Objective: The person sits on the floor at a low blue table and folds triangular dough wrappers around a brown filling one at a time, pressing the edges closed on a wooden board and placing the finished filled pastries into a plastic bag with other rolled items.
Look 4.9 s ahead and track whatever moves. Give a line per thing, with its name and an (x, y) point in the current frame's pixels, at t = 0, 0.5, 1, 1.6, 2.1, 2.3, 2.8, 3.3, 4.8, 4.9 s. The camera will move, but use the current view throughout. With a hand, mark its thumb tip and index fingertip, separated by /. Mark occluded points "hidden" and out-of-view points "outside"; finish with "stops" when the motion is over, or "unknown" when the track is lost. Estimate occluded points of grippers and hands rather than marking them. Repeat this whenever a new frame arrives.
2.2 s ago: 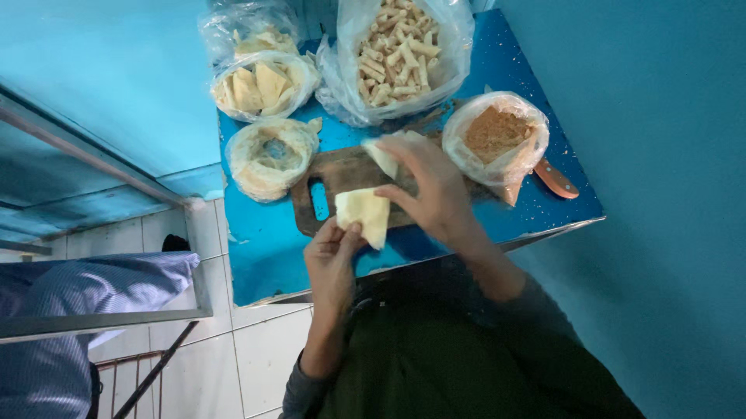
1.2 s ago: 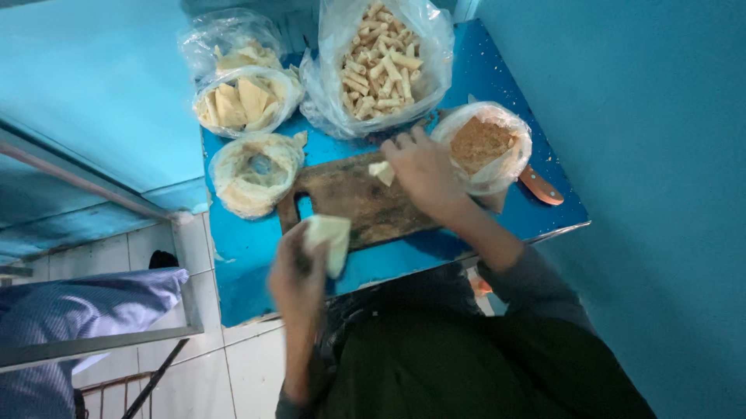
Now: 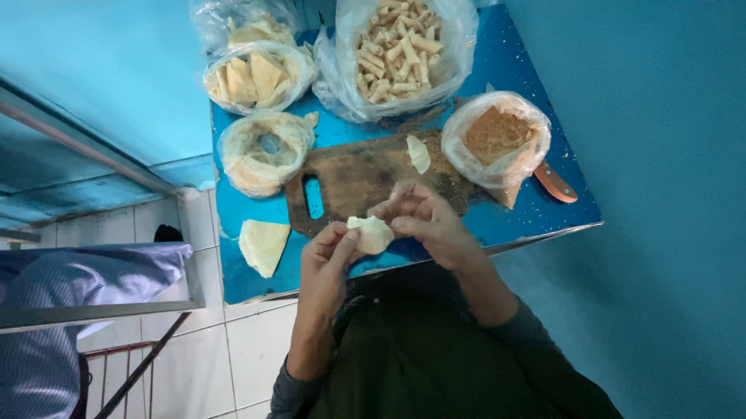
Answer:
single triangular dough wrapper: (371, 234) (370, 230) (372, 198) (380, 195) (384, 193) (383, 192) (376, 200) stops
left hand: (353, 234)/(360, 235) (367, 235)/(360, 229) (362, 205)/(359, 177) (373, 207)/(368, 201) (379, 207)/(372, 197) (377, 203)/(372, 191) (372, 219)/(363, 210) (366, 220)/(359, 213) (351, 214)/(345, 210) (352, 213)/(346, 211)
right hand: (393, 227)/(391, 202) (382, 232)/(382, 208) (381, 205)/(386, 187) (308, 150)/(282, 149) (307, 155)/(304, 159) (310, 154)/(310, 155) (411, 190)/(376, 181) (491, 152)/(485, 136) (388, 215)/(379, 194) (403, 208)/(401, 183)

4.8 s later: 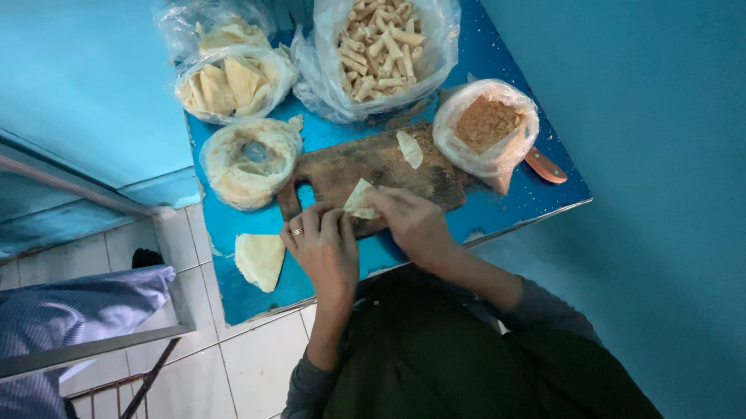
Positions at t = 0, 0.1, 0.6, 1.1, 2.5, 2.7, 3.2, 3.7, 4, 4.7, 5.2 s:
left hand: (346, 216)/(339, 213) (347, 215)/(341, 214) (352, 211)/(352, 205) (358, 211)/(354, 207) (356, 206)/(351, 200) (352, 200)/(346, 193) (353, 211)/(353, 194) (354, 202)/(343, 194) (335, 190)/(321, 181) (334, 223)/(327, 212) (352, 216)/(348, 204)
right hand: (383, 213)/(373, 193) (398, 205)/(394, 179) (383, 209)/(386, 180) (372, 208)/(371, 192) (371, 198)/(375, 189) (367, 197)/(369, 188) (368, 199)/(367, 184) (367, 193)/(362, 180) (358, 178)/(358, 169) (359, 209)/(351, 181) (369, 200)/(351, 180)

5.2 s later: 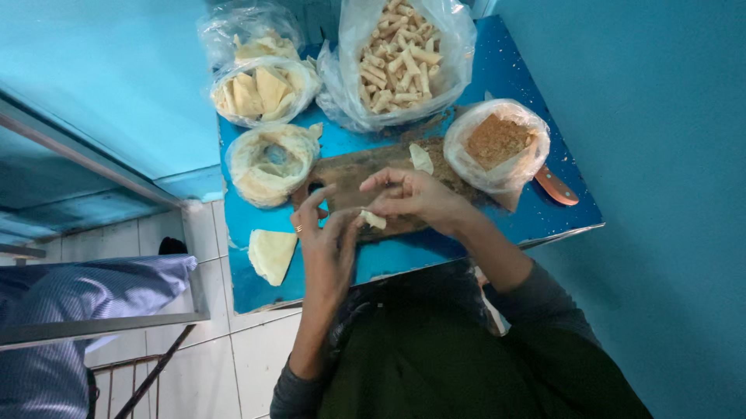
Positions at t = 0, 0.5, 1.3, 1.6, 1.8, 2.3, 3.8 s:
stack of triangular dough wrappers: (272, 254) (272, 254) (316, 258) (401, 195) (387, 172) (437, 224) (512, 228)
small torn dough scrap: (421, 158) (421, 158) (421, 158) (421, 158) (421, 158) (421, 158) (402, 159)
left hand: (360, 222)/(358, 210) (358, 220)/(349, 215) (307, 258)/(296, 248) (304, 248)/(287, 232) (321, 236)/(309, 219) (336, 229)/(327, 210) (373, 159)/(376, 164)
right hand: (379, 207)/(364, 187) (364, 224)/(358, 191) (318, 267)/(307, 209) (408, 191)/(398, 159) (395, 184)/(384, 168) (453, 217)/(454, 195) (520, 233)/(529, 220)

